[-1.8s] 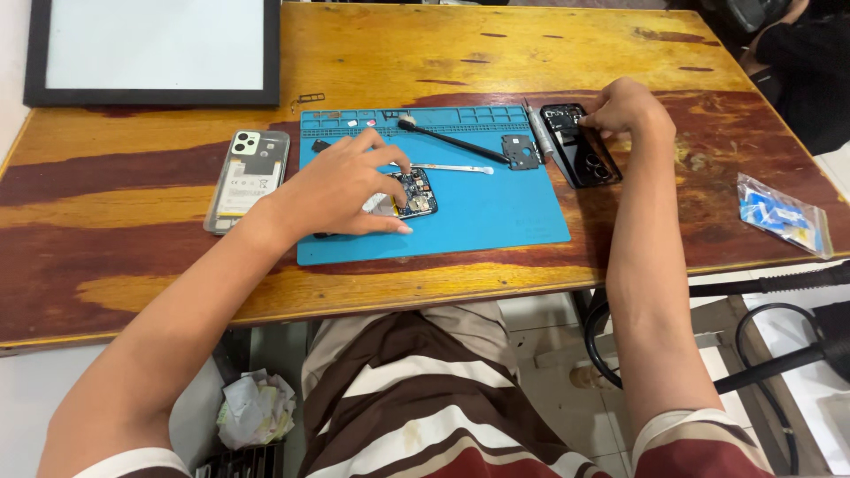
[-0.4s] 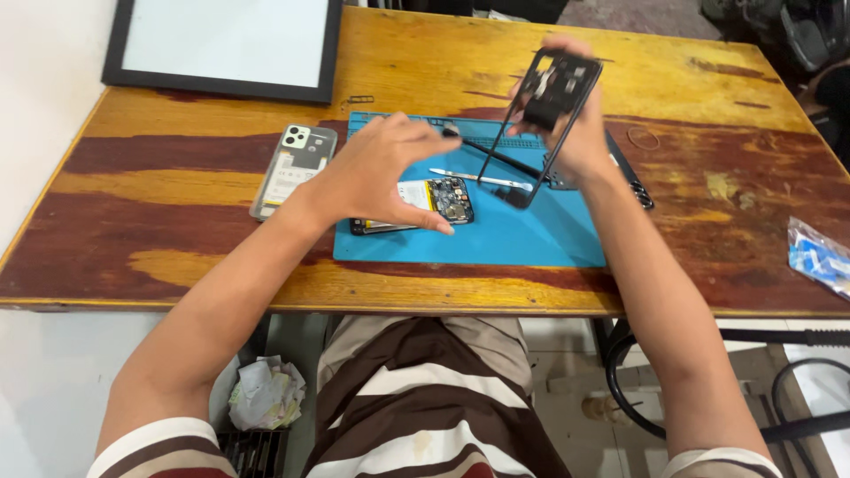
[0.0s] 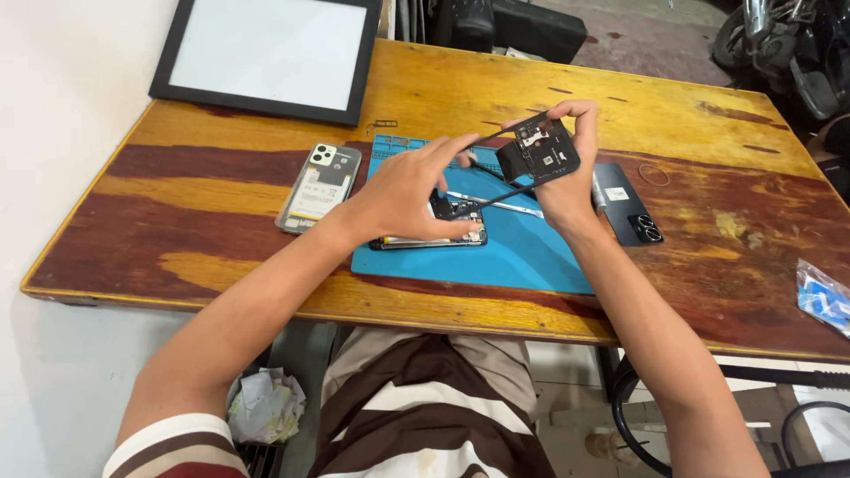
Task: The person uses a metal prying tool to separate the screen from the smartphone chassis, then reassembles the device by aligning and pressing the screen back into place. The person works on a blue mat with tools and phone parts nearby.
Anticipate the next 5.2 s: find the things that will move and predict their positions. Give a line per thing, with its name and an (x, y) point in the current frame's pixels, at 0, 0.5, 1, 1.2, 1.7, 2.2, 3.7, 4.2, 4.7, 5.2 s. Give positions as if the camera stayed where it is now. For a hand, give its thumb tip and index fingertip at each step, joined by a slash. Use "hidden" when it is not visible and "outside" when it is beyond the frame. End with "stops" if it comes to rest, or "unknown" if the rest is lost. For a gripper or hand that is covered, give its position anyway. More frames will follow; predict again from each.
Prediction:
black phone midframe: (509, 166) (452, 128) (454, 118) (452, 153) (429, 200) (436, 208) (428, 221) stops
metal prying tool: (498, 203) (489, 208) (494, 208) (506, 207) (521, 201) hidden hidden (489, 176) stops
left hand: (476, 233)/(479, 133) (422, 183)/(436, 123) (428, 177)/(427, 107) (427, 197)/(437, 127) (401, 228)/(413, 179) (410, 242)/(412, 190) (387, 261)/(403, 199) (382, 265)/(402, 202) (388, 262)/(398, 206) (391, 258)/(396, 209)
right hand: (518, 130)/(552, 117) (504, 206)/(495, 197) (503, 215)/(498, 203) (510, 214)/(505, 202) (501, 195)/(495, 176) (468, 239)/(461, 190) (468, 257)/(460, 210) (475, 252)/(459, 213) stops

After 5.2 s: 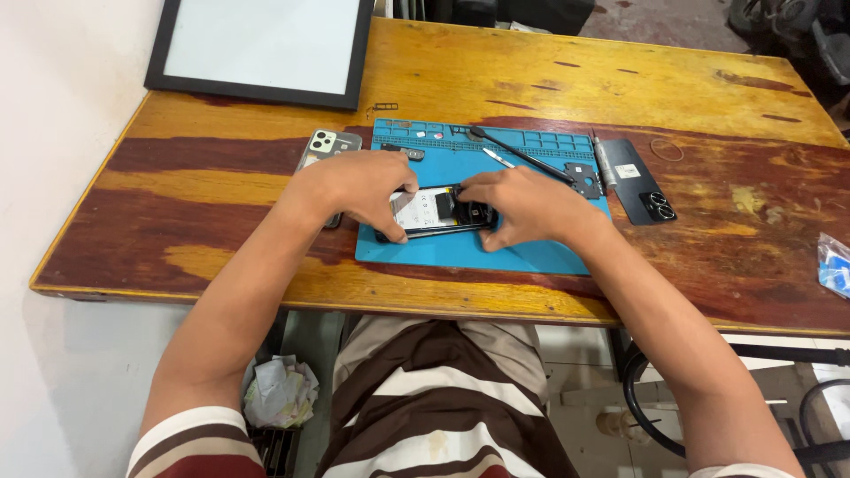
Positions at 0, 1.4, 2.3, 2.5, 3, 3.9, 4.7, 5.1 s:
black phone midframe: (436, 210) hidden hidden hidden (439, 122) (429, 109) (436, 112) (434, 119)
opened smartphone with black screen: (433, 212) (451, 140) (454, 117) (450, 123) (432, 125) (418, 111) (424, 116) (429, 130)
left hand: (397, 245)/(402, 195) (429, 165)/(440, 146) (448, 161)/(448, 125) (451, 167)/(454, 133) (443, 147)/(447, 127) (433, 127)/(433, 111) (446, 137)/(449, 118) (405, 112)/(401, 82)
right hand: (488, 240)/(465, 198) (510, 126)/(496, 137) (472, 159)/(470, 165) (467, 161)/(479, 167) (457, 169)/(465, 150) (453, 173)/(464, 152) (461, 164)/(465, 135) (473, 162)/(468, 130)

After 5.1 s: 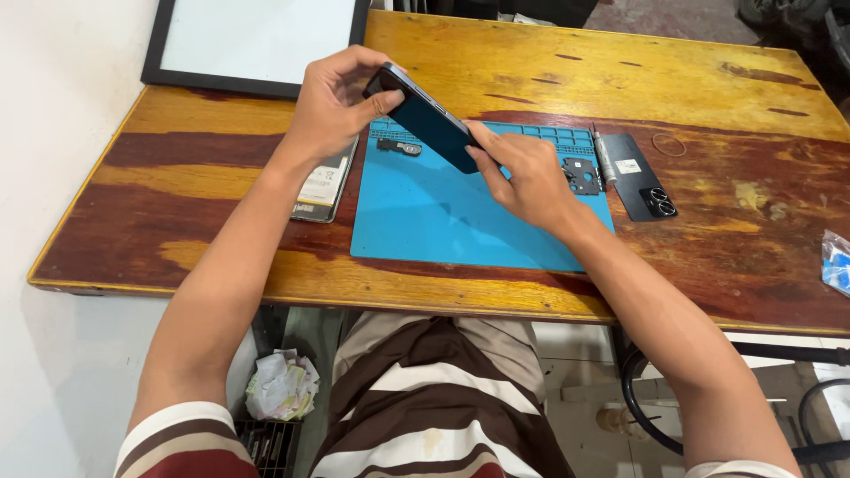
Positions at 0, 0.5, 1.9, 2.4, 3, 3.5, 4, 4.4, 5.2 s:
black phone midframe: (430, 109) (435, 130) hidden hidden hidden hidden hidden hidden hidden
opened smartphone with black screen: (425, 119) (428, 142) (423, 204) (426, 209) stops
metal prying tool: (549, 181) (549, 181) (549, 181) (549, 181) (549, 181) (549, 181) (549, 181) (549, 181) (517, 171)
left hand: (401, 101)/(397, 71) (401, 98)/(401, 87) (451, 180)/(444, 164) (462, 208)/(460, 180) (407, 240)/(432, 179) (409, 238)/(432, 182) (410, 233)/(430, 176) (409, 234)/(437, 181) (407, 234)/(435, 185)
right hand: (471, 153)/(465, 120) (470, 161)/(465, 131) (480, 228)/(458, 159) (485, 228)/(474, 180) (489, 229)/(463, 180) (474, 232)/(451, 180) (470, 230)/(455, 186) (462, 230)/(453, 191) (525, 174)/(526, 158)

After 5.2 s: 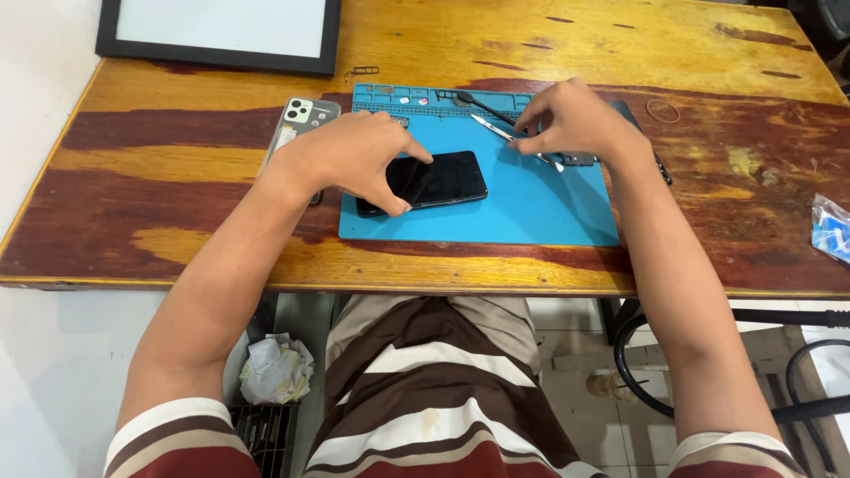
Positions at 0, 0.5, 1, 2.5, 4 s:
metal prying tool: (517, 142) (504, 128) (476, 155) (461, 150) (470, 163)
left hand: (398, 211)/(426, 158) (400, 208)/(420, 166) (398, 206)/(419, 166) (403, 216)/(426, 161) (437, 209)/(454, 197)
right hand: (520, 146)/(521, 129) (503, 130)/(507, 118) (482, 168)/(476, 163) (460, 161)/(453, 153) (477, 177)/(467, 169)

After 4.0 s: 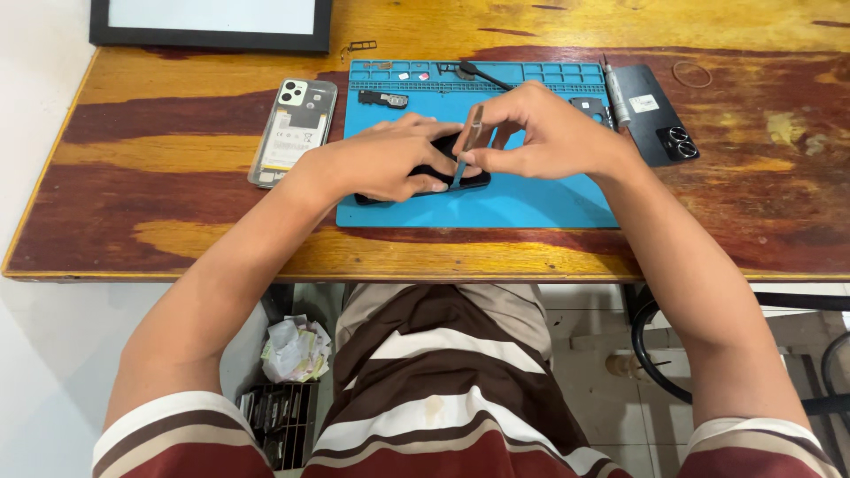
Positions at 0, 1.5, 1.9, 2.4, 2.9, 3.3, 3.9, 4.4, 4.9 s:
metal prying tool: (467, 146) (464, 198) (464, 197) (465, 194) (472, 184) (475, 192) (479, 172) (480, 142) (495, 66)
left hand: (438, 196)/(456, 182) (405, 201)/(435, 131) (392, 207)/(421, 134) (382, 213)/(420, 135) (368, 210)/(407, 128) (355, 214)/(390, 126) (362, 215)/(382, 136) (415, 207)/(408, 137) (426, 196)/(398, 134)
right hand: (475, 162)/(465, 153) (481, 209)/(450, 197) (485, 205)/(453, 195) (480, 205)/(450, 198) (484, 196)/(455, 187) (488, 203)/(462, 194) (486, 192)/(469, 183) (494, 196)/(471, 132) (485, 109)/(487, 74)

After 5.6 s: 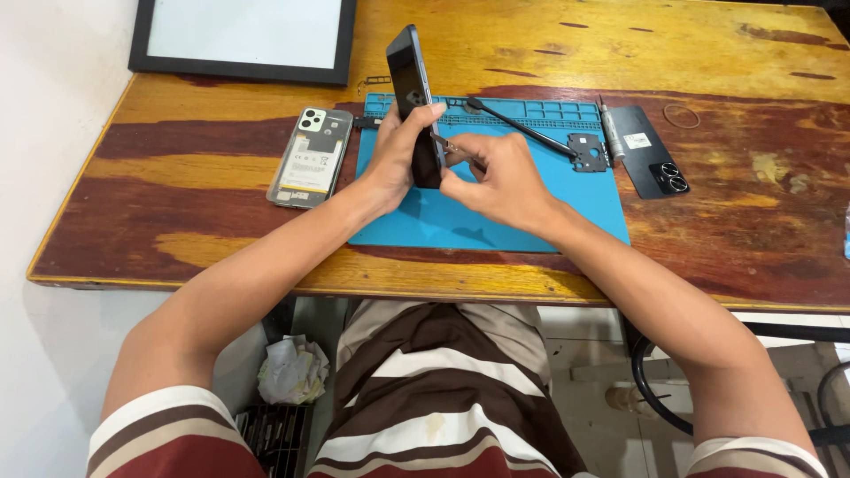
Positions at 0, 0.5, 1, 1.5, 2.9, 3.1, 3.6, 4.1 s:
black phone midframe: (424, 104) (422, 110) (403, 106) (405, 96) (389, 104) stops
opened smartphone with black screen: (414, 106) (418, 111) (399, 110) (394, 112) stops
metal prying tool: (454, 147) (456, 154) (434, 199) (447, 188) (442, 204) (446, 201) (447, 193) (444, 183)
left hand: (438, 103)/(429, 104) (431, 110)/(428, 114) (375, 83)/(431, 89) (340, 76)/(423, 79) (337, 80)/(400, 89) (346, 73)/(396, 99) (336, 63)/(389, 94) (357, 57)/(395, 93)
right hand: (444, 177)/(441, 158) (443, 171)/(441, 150) (431, 195)/(416, 166) (443, 179)/(440, 157) (424, 181)/(439, 161) (430, 172)/(445, 157) (428, 170)/(444, 148) (447, 165)/(447, 141)

